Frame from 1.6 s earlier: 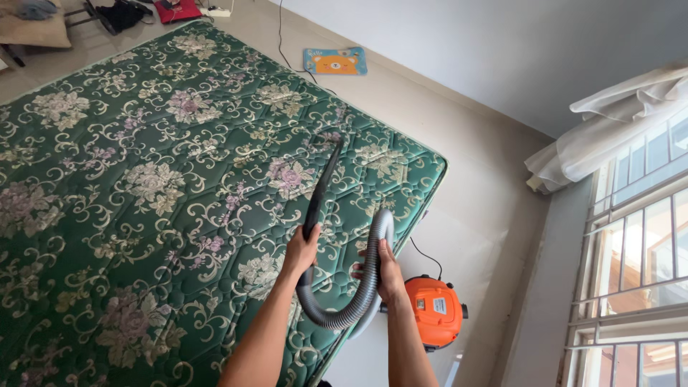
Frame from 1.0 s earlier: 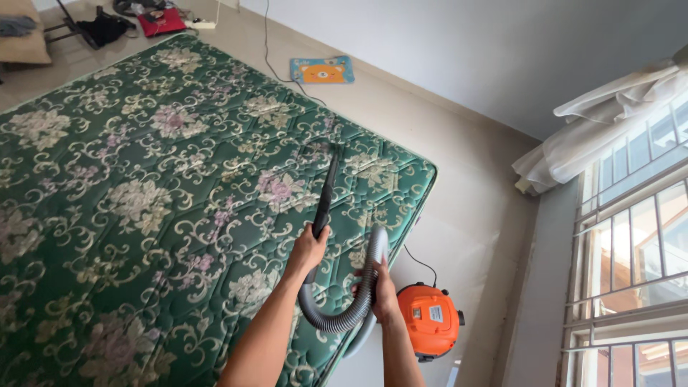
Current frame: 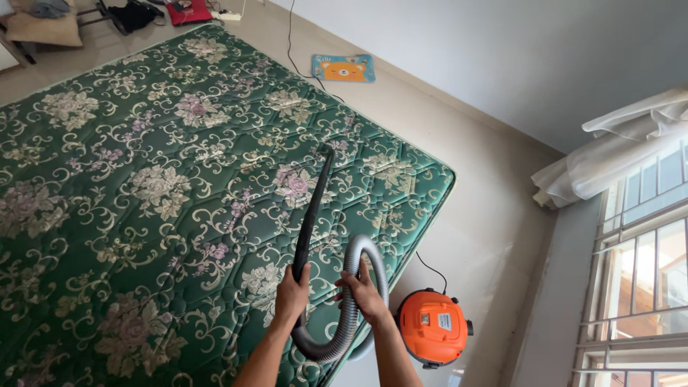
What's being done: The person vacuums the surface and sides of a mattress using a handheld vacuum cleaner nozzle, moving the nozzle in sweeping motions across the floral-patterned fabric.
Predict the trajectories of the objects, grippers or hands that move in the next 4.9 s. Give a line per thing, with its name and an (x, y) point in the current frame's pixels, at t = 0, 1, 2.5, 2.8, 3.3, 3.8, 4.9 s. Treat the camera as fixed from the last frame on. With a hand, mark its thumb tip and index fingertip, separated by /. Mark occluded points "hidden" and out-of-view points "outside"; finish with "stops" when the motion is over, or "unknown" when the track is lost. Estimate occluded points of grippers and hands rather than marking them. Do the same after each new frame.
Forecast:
black vacuum nozzle wand: (311, 215) (314, 182) (270, 237) (228, 243) (206, 196) (182, 198) (197, 242)
grey ribbed vacuum hose: (348, 319) (344, 283) (333, 357) (288, 374) (262, 338) (286, 328) outside
left hand: (308, 265)/(299, 271) (314, 219)/(302, 225) (283, 292)/(272, 294) (220, 297)/(208, 299) (198, 225)/(192, 238) (162, 235)/(164, 249) (177, 286)/(170, 287)
right hand: (345, 274)/(358, 256) (349, 264)/(374, 246) (340, 312)/(341, 307) (307, 328)/(301, 327) (319, 318)/(303, 312) (395, 291)/(374, 294) (349, 367)/(339, 362)

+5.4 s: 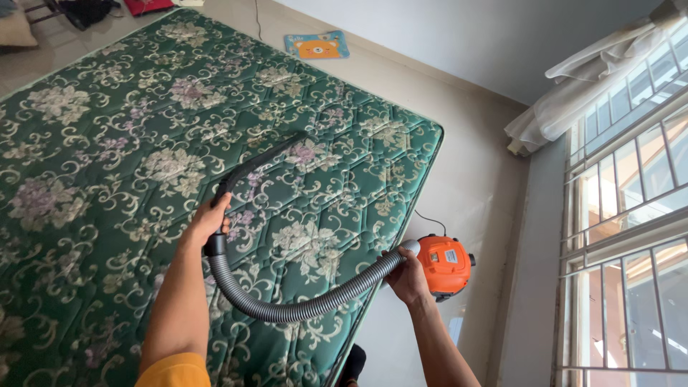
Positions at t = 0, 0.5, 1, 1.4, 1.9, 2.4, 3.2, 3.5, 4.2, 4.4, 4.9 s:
black vacuum nozzle wand: (249, 167) (282, 160) (242, 220) (263, 201) (271, 210) (284, 203) (267, 226) (286, 196) (278, 234) (286, 219) (283, 244)
grey ribbed vacuum hose: (333, 299) (359, 287) (332, 328) (337, 331) (347, 347) (350, 342) (331, 363) (349, 351) (338, 379) (343, 371) (332, 386)
left hand: (229, 196)/(229, 209) (273, 196)/(268, 210) (226, 277)/(221, 294) (257, 246)/(247, 254) (262, 259)/(258, 265) (276, 237)/(275, 245) (238, 273)/(243, 288) (274, 231)/(276, 247) (256, 277)/(257, 293) (269, 255)/(270, 271) (252, 296)/(254, 306)
right hand: (403, 249)/(392, 250) (422, 239)/(412, 240) (378, 259)/(370, 259) (385, 271)/(372, 271) (419, 278)/(385, 275) (415, 282)/(393, 279) (383, 286)/(374, 284) (407, 294)/(397, 292) (388, 298)/(380, 298) (402, 304)/(389, 304) (388, 304)/(374, 307)

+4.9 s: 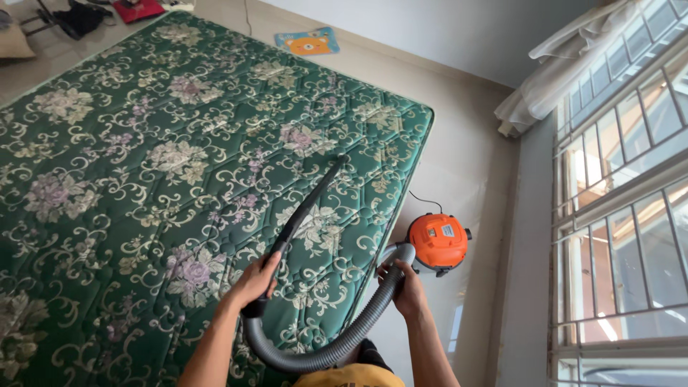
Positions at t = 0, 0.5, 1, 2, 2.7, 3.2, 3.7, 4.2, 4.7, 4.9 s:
black vacuum nozzle wand: (301, 211) (315, 161) (313, 190) (323, 261) (335, 236) (331, 255) (336, 186) (306, 232) (343, 206) (320, 221)
grey ribbed vacuum hose: (353, 335) (365, 312) (371, 335) outside outside outside (389, 363) (365, 373) (377, 380) (366, 382)
left hand: (277, 255)/(278, 268) (288, 181)/(295, 200) (280, 225)/(287, 245) (309, 301)/(309, 315) (319, 277)/(314, 291) (312, 305)/(308, 321) (314, 213)/(316, 234) (262, 271)/(260, 294) (320, 243)/(315, 260) (286, 258)/(285, 277)
right hand: (398, 261)/(386, 266) (425, 268)/(414, 267) (426, 278)/(415, 279) (508, 381)/(488, 380) (457, 381)/(445, 384) (457, 355)/(435, 360) (447, 326)/(428, 326) (412, 319)/(399, 320) (435, 331)/(423, 333) (434, 331)/(424, 330)

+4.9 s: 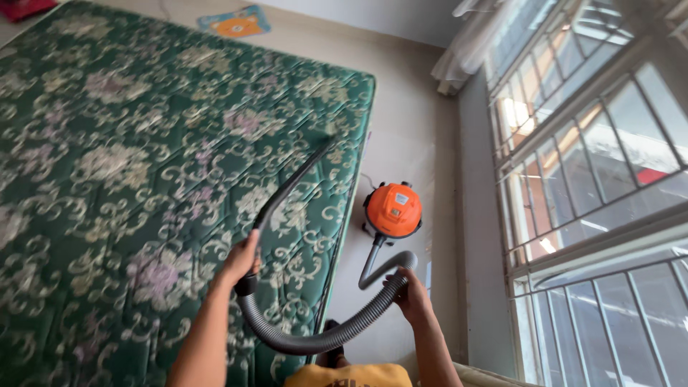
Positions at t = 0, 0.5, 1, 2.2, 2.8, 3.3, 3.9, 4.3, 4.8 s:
black vacuum nozzle wand: (282, 192) (254, 205) (275, 195) (306, 210) (326, 241) (351, 274) (361, 239) (359, 171) (373, 126)
grey ribbed vacuum hose: (351, 328) (336, 342) (348, 346) (378, 351) outside outside (448, 386) (429, 311) (423, 255)
left hand: (256, 233)/(258, 252) (203, 238)/(213, 262) (233, 234)/(240, 256) (282, 254)/(284, 282) (309, 289)/(305, 311) (338, 335)/(334, 352) (352, 279)/(348, 302) (348, 202)/(345, 228) (367, 151)/(359, 169)
right hand: (404, 270)/(396, 271) (383, 287)/(373, 294) (411, 290)/(394, 298) (423, 285)/(413, 290) (422, 327)/(414, 328) (474, 336)/(464, 328) (476, 311)/(466, 310) (460, 255)/(452, 258) (457, 215)/(451, 219)

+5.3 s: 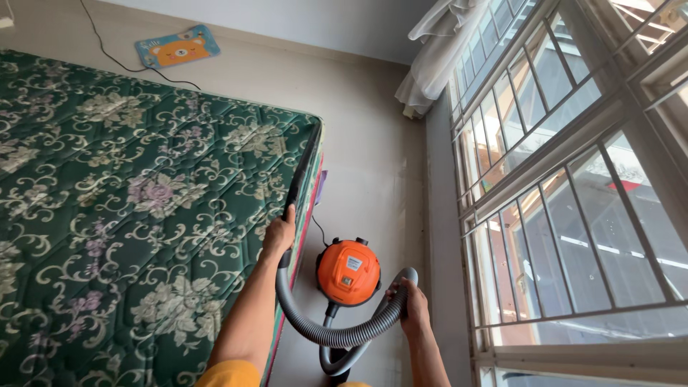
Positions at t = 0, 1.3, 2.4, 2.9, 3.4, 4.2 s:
black vacuum nozzle wand: (299, 175) (248, 310) outside outside outside outside
grey ribbed vacuum hose: (371, 329) outside outside outside outside outside
orange canister vacuum cleaner: (348, 273) (348, 273) (348, 273) (348, 273) (348, 273) outside
left hand: (293, 205)/(291, 228) (223, 372)/outside outside outside outside outside
right hand: (404, 279)/(397, 283) (375, 374)/(368, 373) outside outside outside outside

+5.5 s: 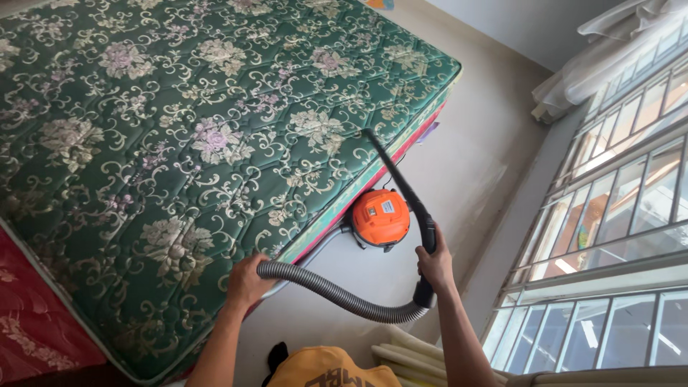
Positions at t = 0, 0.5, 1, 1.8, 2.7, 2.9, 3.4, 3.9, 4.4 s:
black vacuum nozzle wand: (406, 191) (403, 211) (410, 221) (375, 248) (370, 261) (357, 268) (316, 261) (306, 215) (299, 233)
grey ribbed vacuum hose: (328, 290) (332, 307) (323, 311) (302, 321) (289, 330) (287, 332) (277, 324) (285, 291) (279, 286)
left hand: (279, 276)/(269, 262) (287, 281)/(281, 271) (277, 282)/(272, 271) (270, 279)/(272, 268) (265, 279)/(266, 271) (268, 286)/(268, 278) (262, 269)/(265, 262) (261, 256)/(265, 250) (269, 273)/(276, 267)
right hand: (419, 249)/(435, 222) (421, 278)/(432, 254) (417, 286)/(428, 267) (397, 329)/(407, 305) (380, 348)/(398, 325) (369, 357)/(387, 330) (309, 318)/(337, 290) (290, 270)/(308, 243) (276, 301)/(296, 272)

